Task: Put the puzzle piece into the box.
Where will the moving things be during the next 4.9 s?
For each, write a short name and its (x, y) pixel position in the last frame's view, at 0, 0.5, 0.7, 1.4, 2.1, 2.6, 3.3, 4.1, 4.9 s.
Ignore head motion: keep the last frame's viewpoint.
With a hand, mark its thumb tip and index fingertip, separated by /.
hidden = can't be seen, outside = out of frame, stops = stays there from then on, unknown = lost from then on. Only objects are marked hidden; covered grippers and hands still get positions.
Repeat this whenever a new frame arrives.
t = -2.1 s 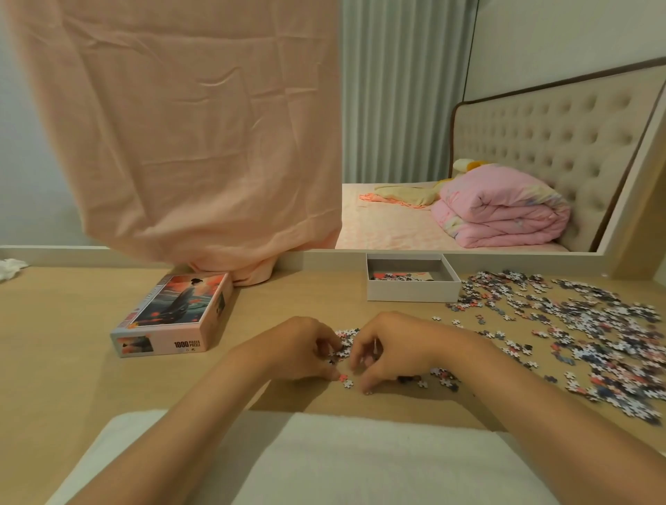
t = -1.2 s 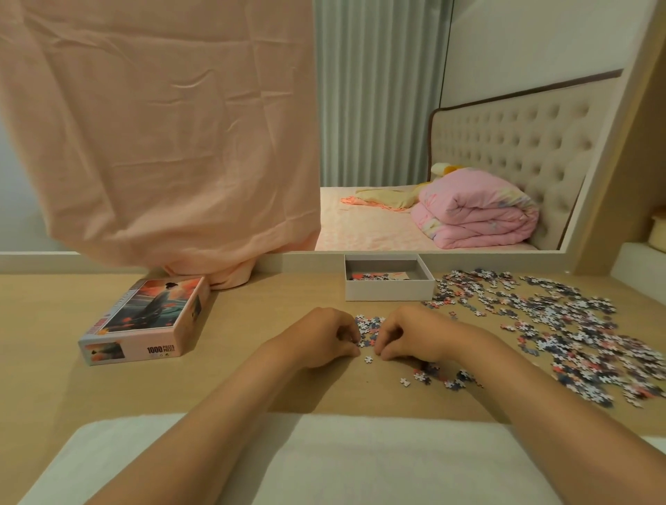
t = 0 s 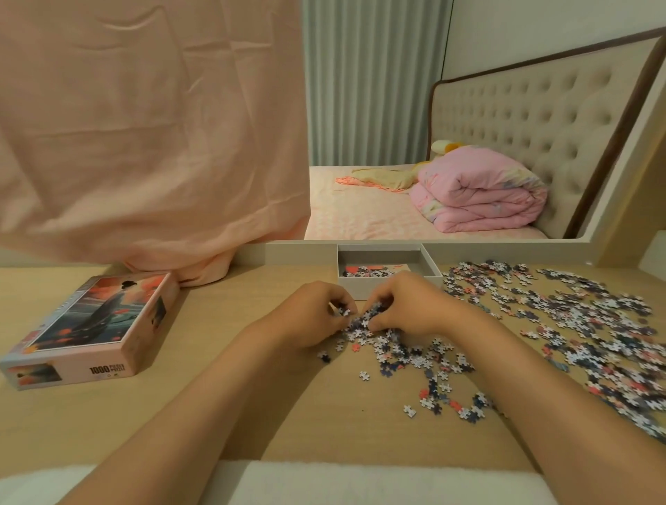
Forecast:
handful of puzzle pieces: (359, 315) (380, 240) (371, 254) hidden hidden hidden hidden hidden hidden
handful of puzzle pieces: hidden (356, 333) (356, 333) (356, 333) (356, 333) (356, 333) (372, 338) (359, 330) (355, 320)
left hand: (351, 318)/(356, 315) (366, 252)/(373, 246) (365, 252)/(373, 245) (366, 280)/(374, 284) (363, 269)/(373, 257) (330, 358)/(324, 334) (367, 345)/(371, 318) (356, 340)/(357, 320) (351, 334)/(350, 317)
right hand: (366, 327)/(363, 314) (382, 248)/(381, 239) (374, 263)/(368, 250) (393, 271)/(372, 274) (377, 265)/(370, 260) (367, 315)/(348, 316) (399, 341)/(389, 319) (359, 347)/(358, 321) (363, 337)/(361, 320)

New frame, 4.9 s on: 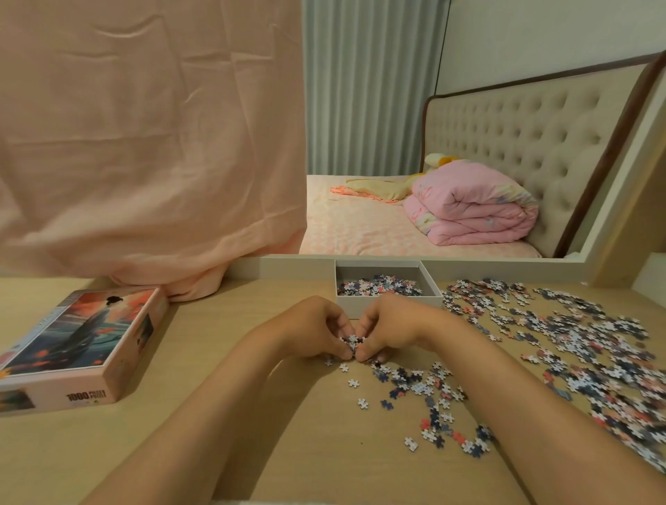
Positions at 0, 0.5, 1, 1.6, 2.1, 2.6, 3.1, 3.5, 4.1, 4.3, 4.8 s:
handful of puzzle pieces: (353, 342) (376, 262) hidden hidden hidden hidden hidden hidden hidden hidden hidden
handful of puzzle pieces: hidden (422, 387) (422, 387) (424, 383) (451, 384) (445, 385) (436, 386) (416, 371) (391, 354) (390, 347) (391, 288)
left hand: (349, 357)/(347, 339) (368, 269)/(367, 262) (360, 276)/(369, 274) (397, 415)/(373, 329) (456, 413)/(426, 331) (476, 423)/(465, 351) (427, 444)/(422, 345) (412, 408)/(397, 320) (400, 373)/(394, 342) (397, 366)/(387, 338) (392, 302)/(388, 292)
right hand: (361, 361)/(359, 342) (372, 273)/(379, 262) (379, 276)/(369, 276) (408, 335)/(386, 338) (465, 349)/(437, 345) (470, 409)/(449, 366) (512, 442)/(493, 393) (441, 394)/(432, 341) (398, 372)/(392, 339) (393, 364)/(386, 337) (398, 306)/(396, 292)

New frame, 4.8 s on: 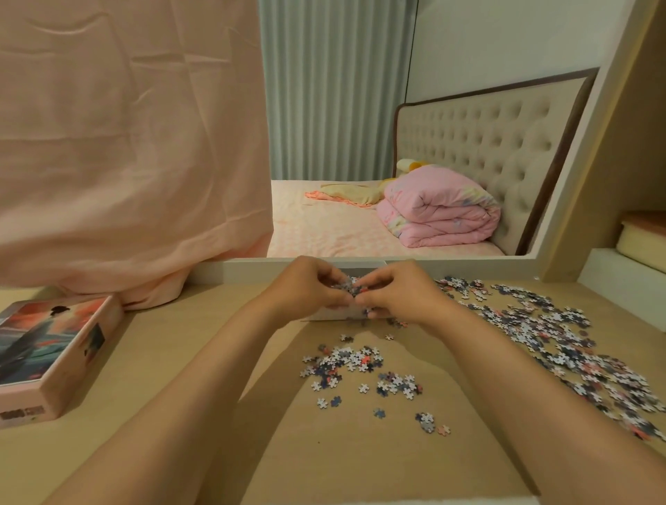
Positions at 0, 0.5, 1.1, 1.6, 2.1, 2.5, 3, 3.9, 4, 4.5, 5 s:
handful of puzzle pieces: (351, 286) (338, 282) hidden hidden hidden hidden hidden hidden hidden hidden hidden
handful of puzzle pieces: (349, 361) (349, 361) (349, 361) (349, 361) (382, 363) (386, 364) (391, 368) (408, 369) (402, 367) (369, 367) (361, 368)
left hand: (351, 300)/(347, 291) (328, 268)/(339, 264) (336, 298)/(343, 278) (361, 325)/(368, 315) (383, 350)/(385, 338) (394, 378)/(383, 325) (385, 369)/(387, 336) (430, 387)/(420, 352) (417, 377)/(412, 349) (390, 406)/(372, 330) (347, 394)/(341, 321)
right hand: (357, 304)/(356, 291) (348, 263)/(340, 259) (349, 282)/(343, 278) (389, 331)/(376, 325) (416, 327)/(398, 314) (414, 320)/(393, 325) (422, 334)/(395, 327) (435, 368)/(425, 362) (417, 361)/(409, 355) (408, 380)/(400, 365) (402, 361)/(360, 344)

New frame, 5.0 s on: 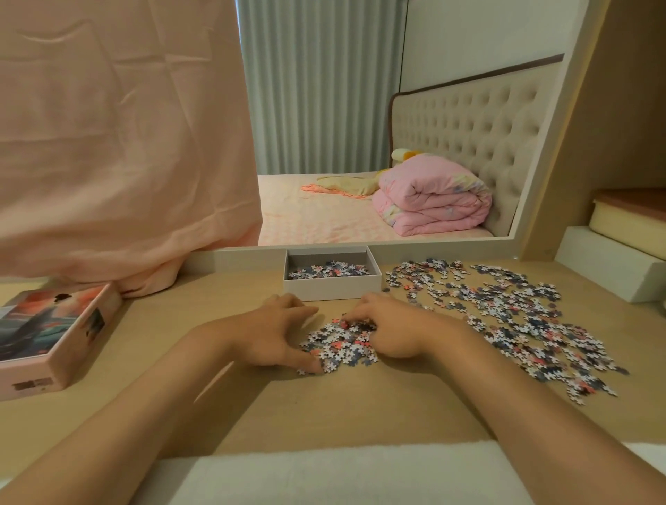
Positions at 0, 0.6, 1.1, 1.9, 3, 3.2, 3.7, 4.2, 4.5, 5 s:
handful of puzzle pieces: (341, 344) (342, 344) (339, 337) (327, 247) hidden hidden hidden hidden hidden hidden
handful of puzzle pieces: hidden hidden hidden (330, 342) (330, 342) (330, 342) (347, 346) (327, 348) (319, 345) (318, 340)
left hand: (322, 363)/(320, 301) (328, 349)/(321, 306) (336, 339)/(334, 321) (321, 254)/(320, 245) (311, 269)/(319, 278) (317, 320)/(325, 315) (346, 361)/(346, 315) (308, 380)/(311, 317) (319, 368)/(327, 332) (317, 352)/(323, 335)
right hand: (376, 334)/(339, 321) (352, 364)/(345, 307) (334, 353)/(328, 321) (325, 257)/(326, 242) (336, 278)/(325, 285) (351, 313)/(334, 318) (372, 372)/(366, 321) (348, 365)/(353, 321) (320, 362)/(325, 335) (320, 349)/(323, 336)

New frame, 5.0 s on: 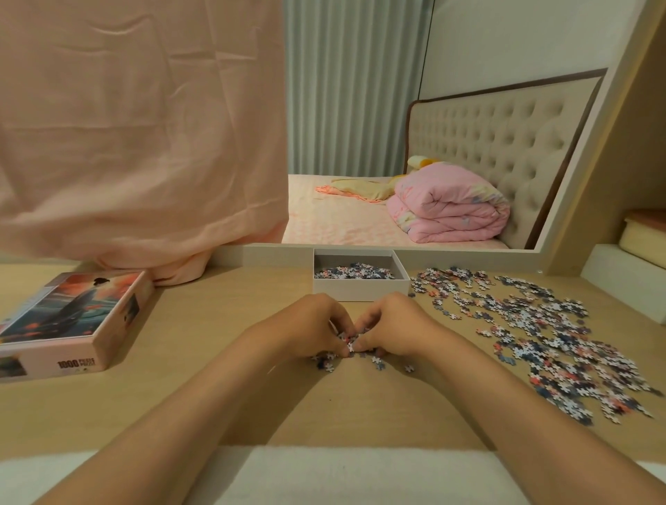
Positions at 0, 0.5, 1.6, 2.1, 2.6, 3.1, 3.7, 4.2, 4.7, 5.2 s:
handful of puzzle pieces: (350, 340) (354, 292) hidden hidden hidden hidden hidden hidden hidden hidden
pile of puzzle pieces: hidden hidden hidden hidden (557, 365) (551, 381) (527, 367) (496, 362) (416, 365) (377, 345)
left hand: (349, 352)/(355, 335) (355, 300)/(353, 291) (358, 290)/(358, 270) (353, 278)/(359, 260) (378, 370)/(371, 316) (496, 378)/(475, 310) (516, 381)/(494, 311) (519, 381)/(502, 335) (417, 349)/(415, 322) (514, 416)/(511, 377)
right hand: (351, 349)/(354, 336) (352, 303)/(356, 291) (351, 275)/(350, 272) (367, 272)/(360, 265) (382, 348)/(370, 322) (520, 346)/(525, 319) (539, 331)/(509, 322) (508, 358)/(506, 331) (422, 320)/(408, 304) (477, 330)/(457, 319)

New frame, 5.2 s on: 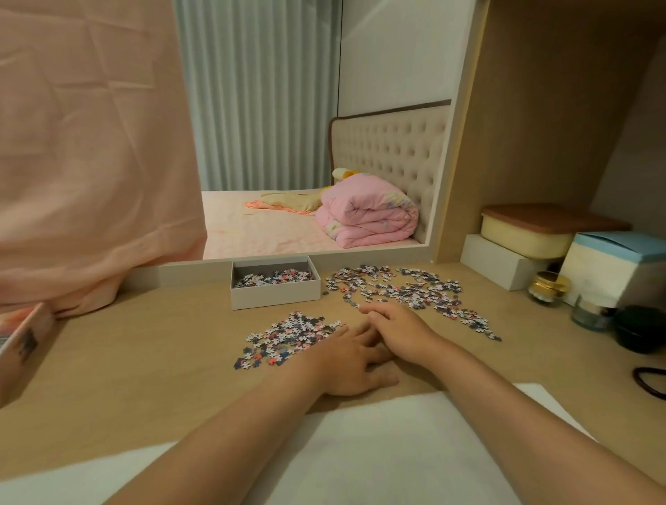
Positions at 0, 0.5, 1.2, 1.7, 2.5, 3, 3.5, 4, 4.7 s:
pile of puzzle pieces: (291, 339) (297, 357) (282, 346) (277, 351) (277, 351) (277, 351) (277, 351) (277, 351) (278, 336)
handful of puzzle pieces: hidden hidden hidden (270, 325) (272, 329) (272, 295) (278, 276) hidden hidden
left hand: (396, 374)/(398, 345) (301, 326)/(311, 322) (281, 323)/(285, 297) (268, 330)/(264, 295) (272, 334)/(272, 320) (273, 299)/(271, 293) (265, 276)/(272, 274) (263, 301)/(265, 292) (276, 345)/(270, 317)
right hand: (371, 312)/(357, 306) (305, 319)/(313, 303) (295, 299)/(282, 299) (270, 319)/(270, 300) (273, 335)/(274, 324) (276, 297)/(275, 299) (287, 270)/(278, 263) (280, 313)/(262, 319) (279, 356)/(270, 316)

